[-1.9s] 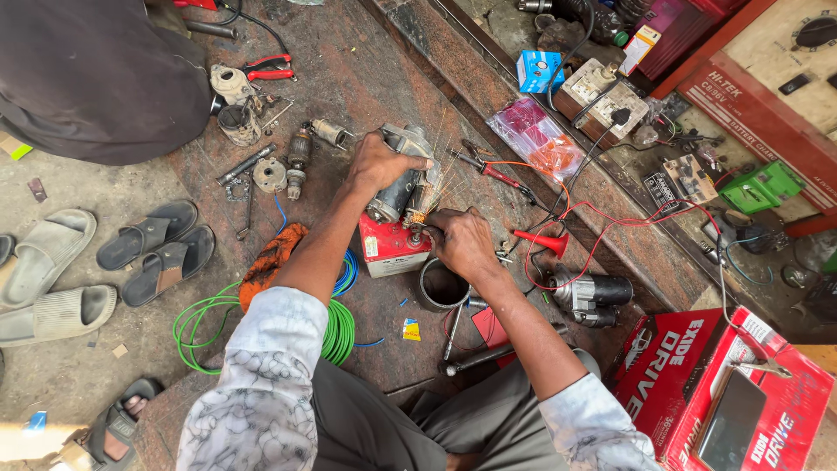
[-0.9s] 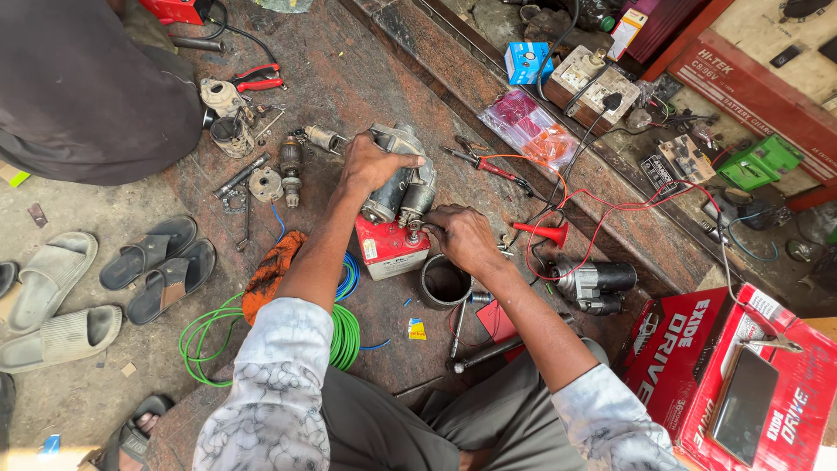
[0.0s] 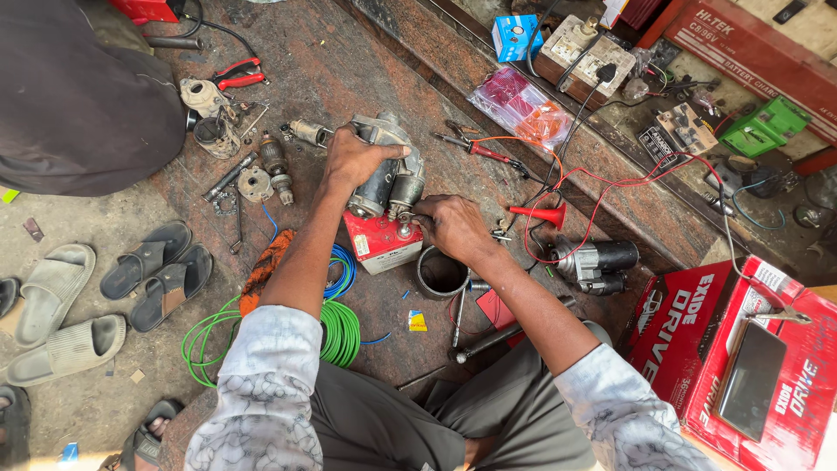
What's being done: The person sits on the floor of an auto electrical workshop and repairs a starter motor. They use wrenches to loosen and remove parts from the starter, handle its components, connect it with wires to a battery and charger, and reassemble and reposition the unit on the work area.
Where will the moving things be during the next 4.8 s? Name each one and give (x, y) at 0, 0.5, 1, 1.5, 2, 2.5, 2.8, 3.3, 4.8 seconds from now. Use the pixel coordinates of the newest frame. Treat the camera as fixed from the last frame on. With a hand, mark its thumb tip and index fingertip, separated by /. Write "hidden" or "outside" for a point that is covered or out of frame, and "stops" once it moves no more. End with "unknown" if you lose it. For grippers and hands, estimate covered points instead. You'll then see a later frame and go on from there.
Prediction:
grey starter motor with solenoid: (386, 167) (384, 169) (384, 168) (382, 168) (379, 170) (379, 170) (379, 170) (378, 169) (439, 259)
small open-ended wrench: (417, 217) (412, 218) (407, 218) (403, 218) (404, 220) (403, 220) (402, 220) (405, 217) (513, 289)
left hand: (403, 154)/(371, 145) (402, 155)/(371, 146) (400, 157)/(372, 146) (398, 156)/(370, 146) (396, 157)/(360, 149) (397, 157)/(355, 144) (397, 158)/(352, 146) (395, 155)/(356, 143) (425, 222)/(435, 253)
right hand: (419, 221)/(417, 213) (421, 226)/(416, 215) (416, 223)/(416, 221) (414, 225)/(410, 218) (424, 229)/(413, 218) (421, 226)/(411, 217) (413, 226)/(413, 219) (418, 229)/(415, 217) (471, 257)/(467, 265)

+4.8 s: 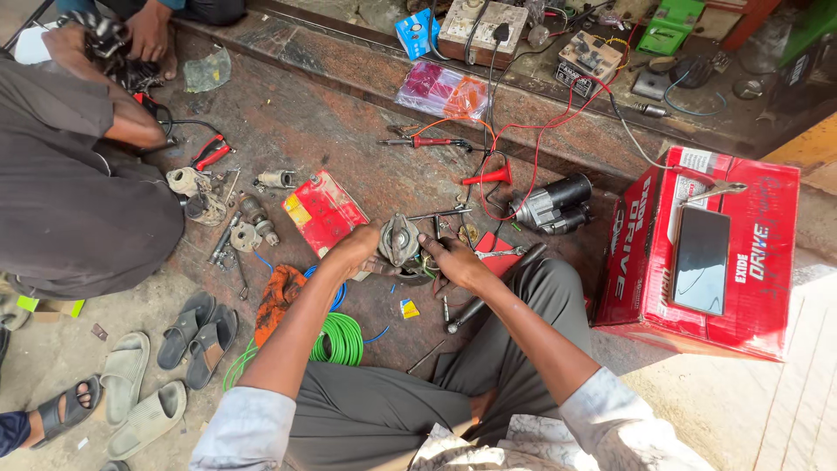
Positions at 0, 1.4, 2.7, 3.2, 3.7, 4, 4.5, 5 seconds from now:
metal-handled hammer: (471, 309) (487, 247) (557, 316) (516, 313) (438, 231) (433, 227) (431, 239) (450, 242)
small open-ended wrench: (501, 253) (501, 253) (498, 280) (388, 212) (397, 212) (400, 215) (397, 214) (391, 231)
left hand: (380, 219)/(399, 242) (390, 236)/(376, 216) (482, 290)/(480, 289) (367, 222)/(375, 210) (367, 221)/(383, 209) (368, 223)/(384, 210) (369, 223)/(385, 210) (356, 240)/(374, 226)
right hand: (420, 234)/(430, 244) (475, 310)/(487, 279) (552, 316)/(560, 286) (507, 324)/(515, 286) (459, 253)/(448, 216) (455, 243)/(436, 209) (449, 251)/(434, 221) (465, 266)/(462, 228)

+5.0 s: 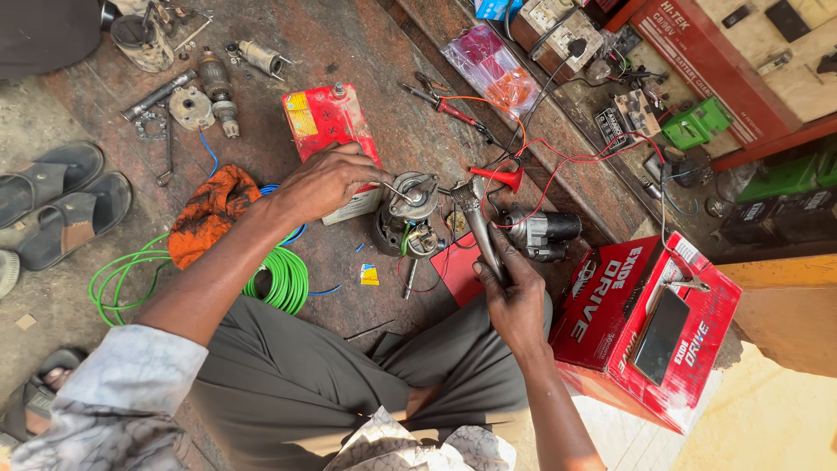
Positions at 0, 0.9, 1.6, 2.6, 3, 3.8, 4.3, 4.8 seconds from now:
metal-handled hammer: (483, 238) (476, 237) (501, 229) (489, 221) (484, 227) (521, 220) (475, 263) (561, 296)
small open-ended wrench: (396, 191) (398, 191) (416, 173) (410, 170) (412, 172) (401, 147) (423, 202) (441, 203)
left hand: (360, 184)/(388, 178) (360, 185)/(391, 178) (375, 165)/(403, 160) (378, 164)/(404, 161) (373, 161)/(404, 162) (381, 154)/(386, 143) (391, 204)/(384, 182) (396, 205)/(389, 182)
right hand: (478, 266)/(494, 228) (478, 254)/(464, 216) (491, 252)/(510, 215) (479, 237)/(500, 202) (481, 231)/(476, 193) (505, 239)/(523, 206) (480, 296)/(490, 261) (550, 314)/(569, 297)

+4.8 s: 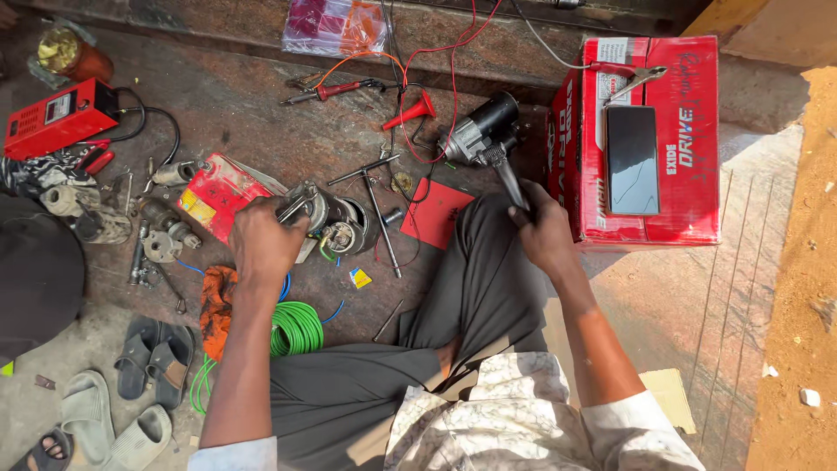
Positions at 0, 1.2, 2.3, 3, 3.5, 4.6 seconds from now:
grey starter motor with solenoid: (320, 218) (317, 216) (323, 213) (327, 212) (327, 212) (334, 204)
metal-handled hammer: (513, 183) (378, 204) (380, 185) (537, 219) (562, 274) hidden
small open-ended wrench: (294, 207) (271, 224) (266, 227) (338, 300) (343, 282) (343, 282)
left hand: (304, 218)/(286, 204) (314, 226)/(280, 209) (317, 225)/(284, 209) (337, 294)/(339, 283) (343, 278)/(345, 267) (338, 236)/(276, 183)
right hand: (513, 207)/(521, 178) (354, 215)/(321, 185) (364, 197)/(324, 166) (549, 242)/(545, 224) (571, 302)/(569, 270) (371, 223)/(340, 185)

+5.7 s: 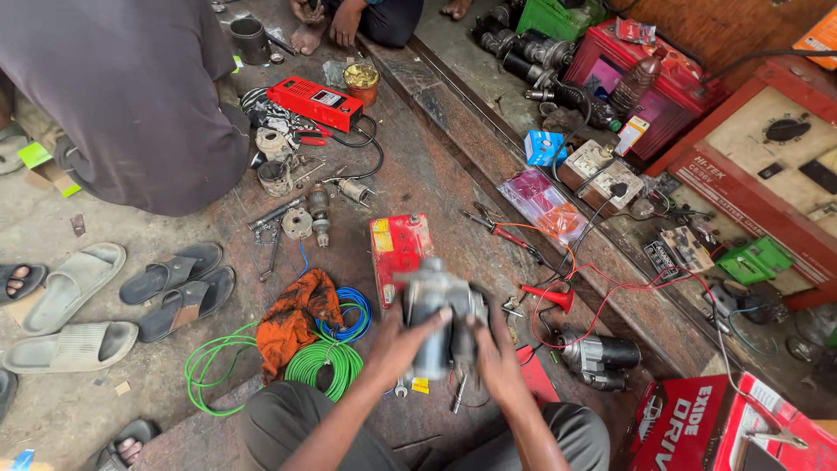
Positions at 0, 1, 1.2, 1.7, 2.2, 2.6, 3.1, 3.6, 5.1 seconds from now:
grey starter motor with solenoid: (438, 314) (419, 231) (418, 232) (418, 232) (417, 230) (416, 230) (415, 231) (413, 229) (397, 234)
small open-ended wrench: (400, 386) (400, 386) (400, 386) (396, 359) (444, 323) (438, 281) (437, 278) (435, 278) (426, 283)
left hand: (443, 319)/(428, 293) (433, 228)/(414, 198) (434, 227)/(409, 194) (433, 226)/(411, 193) (432, 225)/(409, 193) (431, 225)/(409, 194) (431, 227)/(407, 195) (430, 227)/(401, 196) (418, 231)/(385, 203)
right hand: (477, 327)/(492, 302) (445, 245)/(458, 237) (443, 246)/(451, 235) (400, 384)/(406, 363) (446, 331)/(446, 322) (438, 286)/(442, 279) (438, 284)/(438, 278) (438, 285)/(438, 279) (438, 296)/(431, 283)

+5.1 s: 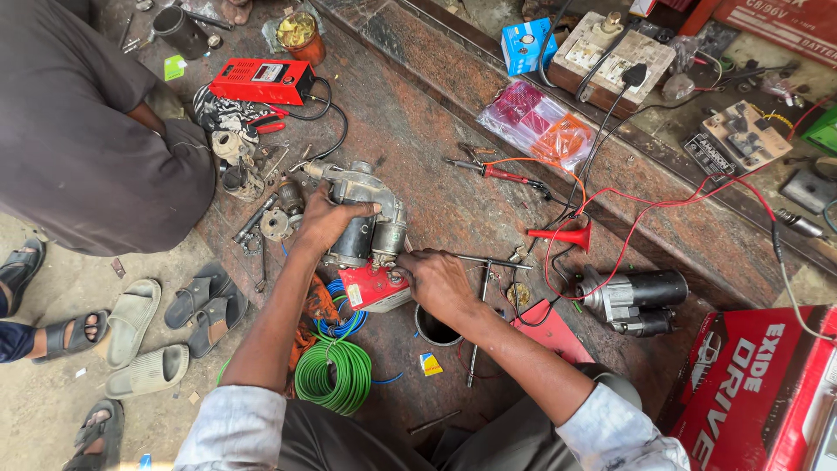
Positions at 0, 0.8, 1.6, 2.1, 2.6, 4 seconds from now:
grey starter motor with solenoid: (365, 213) (365, 215) (363, 213) (364, 212) (378, 282) (445, 296)
small open-ended wrench: (396, 267) (390, 262) (391, 264) (486, 280) (442, 414) (442, 414)
left hand: (375, 211)/(339, 185) (375, 211)/(344, 184) (372, 211)/(335, 185) (371, 202)/(343, 190) (385, 284)/(372, 251) (407, 289)/(403, 297)
right hand: (413, 278)/(402, 266) (413, 276)/(406, 269) (402, 272)/(401, 266) (481, 302)/(483, 288) (469, 374)/(480, 335) (483, 331)/(507, 298)

